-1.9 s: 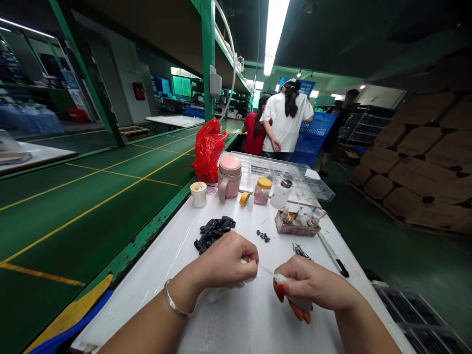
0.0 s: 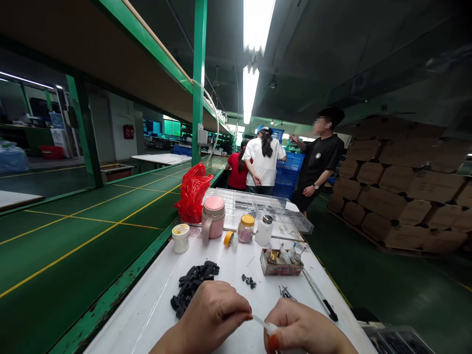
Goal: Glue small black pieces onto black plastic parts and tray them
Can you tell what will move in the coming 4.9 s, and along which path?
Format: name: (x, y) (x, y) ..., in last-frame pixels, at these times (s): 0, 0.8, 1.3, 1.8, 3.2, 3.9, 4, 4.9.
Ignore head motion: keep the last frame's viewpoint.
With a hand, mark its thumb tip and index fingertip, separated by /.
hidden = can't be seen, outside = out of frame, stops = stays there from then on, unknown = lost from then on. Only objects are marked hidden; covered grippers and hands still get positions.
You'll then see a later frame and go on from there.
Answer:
small white glue bottle: (274, 332) (285, 332) (278, 339) (278, 337) (279, 336) (275, 341) (276, 341) (283, 340)
white wiping cloth: hidden hidden hidden hidden (229, 324) (232, 321) (232, 320) (219, 331)
left hand: (251, 314)/(251, 318) (228, 285)/(236, 287) (257, 326)/(255, 321) (252, 320)/(257, 326) (252, 322)/(248, 316) (258, 331)/(249, 332) (257, 330)/(247, 328) (247, 318)/(242, 325)
right hand: (269, 351)/outside (282, 343)/outside outside outside (276, 353)/outside outside outside outside

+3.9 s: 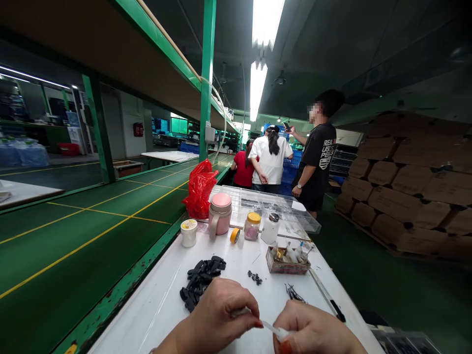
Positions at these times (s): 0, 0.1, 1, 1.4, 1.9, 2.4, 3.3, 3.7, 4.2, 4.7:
small white glue bottle: (282, 335) (283, 336) (290, 335) (284, 339) (286, 335) (284, 337) (294, 338) (284, 342) (290, 332) (285, 335)
white wiping cloth: (240, 314) (240, 313) (228, 322) (242, 319) (236, 322) (238, 315) (226, 326) (240, 317) hidden hidden
left hand: (265, 325)/(257, 325) (265, 324)/(255, 322) (255, 312)/(250, 318) (268, 333)/(262, 330) (262, 315)/(257, 321) (262, 325)/(254, 324) (253, 310)/(251, 318) (269, 339)/(261, 324) (259, 315)/(255, 321) (262, 320)/(254, 323)
right hand: outside outside/(300, 353) (290, 353)/outside outside (284, 353)/outside (283, 352)/(301, 353) outside outside (286, 344)/outside (283, 350)/outside

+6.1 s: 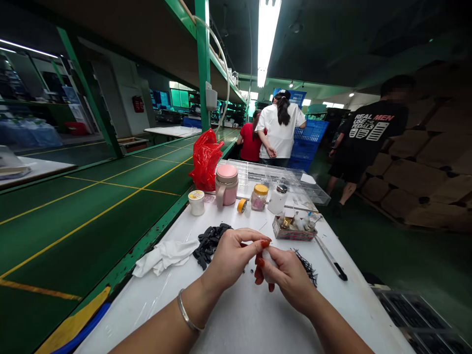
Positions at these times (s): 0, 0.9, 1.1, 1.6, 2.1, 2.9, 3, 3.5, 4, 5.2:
small white glue bottle: (266, 256) (259, 260) (257, 259) (258, 257) (258, 256) (263, 254) (261, 256) (261, 258) (263, 262) (255, 264)
left hand: (270, 239)/(274, 248) (257, 238)/(262, 241) (256, 237)/(256, 239) (252, 235)/(250, 243) (253, 233)/(250, 238) (256, 243)/(258, 241) (258, 243)/(259, 242) (259, 246)/(258, 246) (263, 255)/(262, 254) (256, 238)/(258, 242)
right hand: (257, 259)/(257, 273) (254, 271)/(254, 267) (254, 269)/(253, 267) (250, 271)/(252, 265) (254, 269)/(253, 261) (258, 263)/(254, 256) (259, 264)/(254, 257) (260, 265)/(254, 259) (261, 263)/(254, 260) (275, 249)/(274, 247)

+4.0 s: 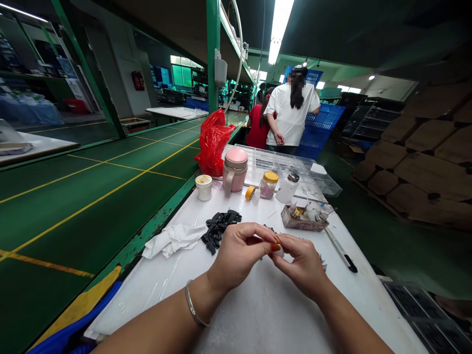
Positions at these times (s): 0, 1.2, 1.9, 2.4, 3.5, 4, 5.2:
small white glue bottle: (277, 252) (270, 254) outside outside outside outside outside
utility knife with black end: (340, 249) (340, 249) (375, 241) outside outside outside outside
left hand: (280, 246)/(280, 245) (272, 227)/(272, 232) outside outside outside outside outside
right hand: (273, 251)/(266, 249) (289, 239)/(286, 237) (371, 237)/(363, 238) outside outside outside outside

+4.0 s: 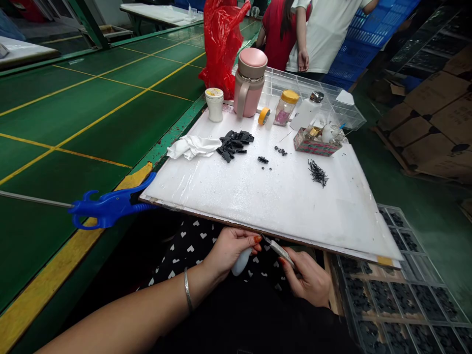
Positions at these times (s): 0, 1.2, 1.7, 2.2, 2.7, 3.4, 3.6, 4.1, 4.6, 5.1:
small white glue bottle: (241, 261) (245, 268) (251, 280) hidden hidden (252, 274) (246, 265) (247, 197) (297, 153) (305, 146)
utility knife with black end: (282, 252) (301, 257) (308, 264) (354, 255) (321, 270) (384, 226) (383, 199) (341, 173) (343, 176) (343, 176)
left hand: (265, 236)/(263, 243) (270, 250)/(268, 252) (279, 271)/(276, 269) (279, 272)/(274, 267) (279, 279)/(273, 270) (273, 269)/(266, 263) (266, 254)/(260, 252) (264, 167)/(257, 175) (303, 121)/(296, 128) (259, 155)/(266, 155)
right hand: (284, 259)/(281, 249) (288, 258)/(285, 259) (278, 263)/(274, 264) (305, 258)/(303, 259) (276, 271)/(274, 271) (349, 232)/(335, 235) (372, 205)/(359, 225) (347, 180)/(343, 177) (279, 159)/(279, 170) (291, 146)/(294, 153)

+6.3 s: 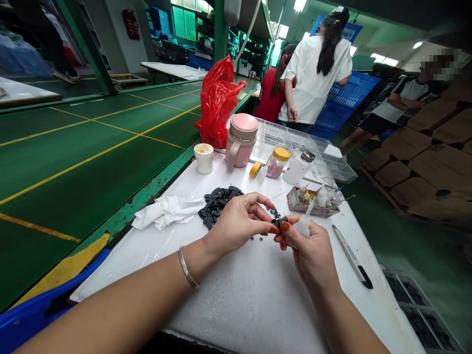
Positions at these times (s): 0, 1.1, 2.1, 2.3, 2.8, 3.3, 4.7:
small white glue bottle: (303, 226) (330, 229) (332, 230) (332, 230) (332, 231) (332, 231) (339, 215)
left hand: (280, 229)/(275, 211) (277, 233)/(275, 227) (273, 234)/(274, 228) (273, 234)/(275, 230) (273, 233)/(275, 230) (273, 234)/(275, 231) (275, 233)/(274, 227)
right hand: (281, 223)/(280, 226) (323, 227)/(323, 221) (327, 227)/(324, 224) (327, 227)/(324, 225) (326, 227)/(323, 224) (324, 228)/(323, 225) (343, 214)/(342, 212)

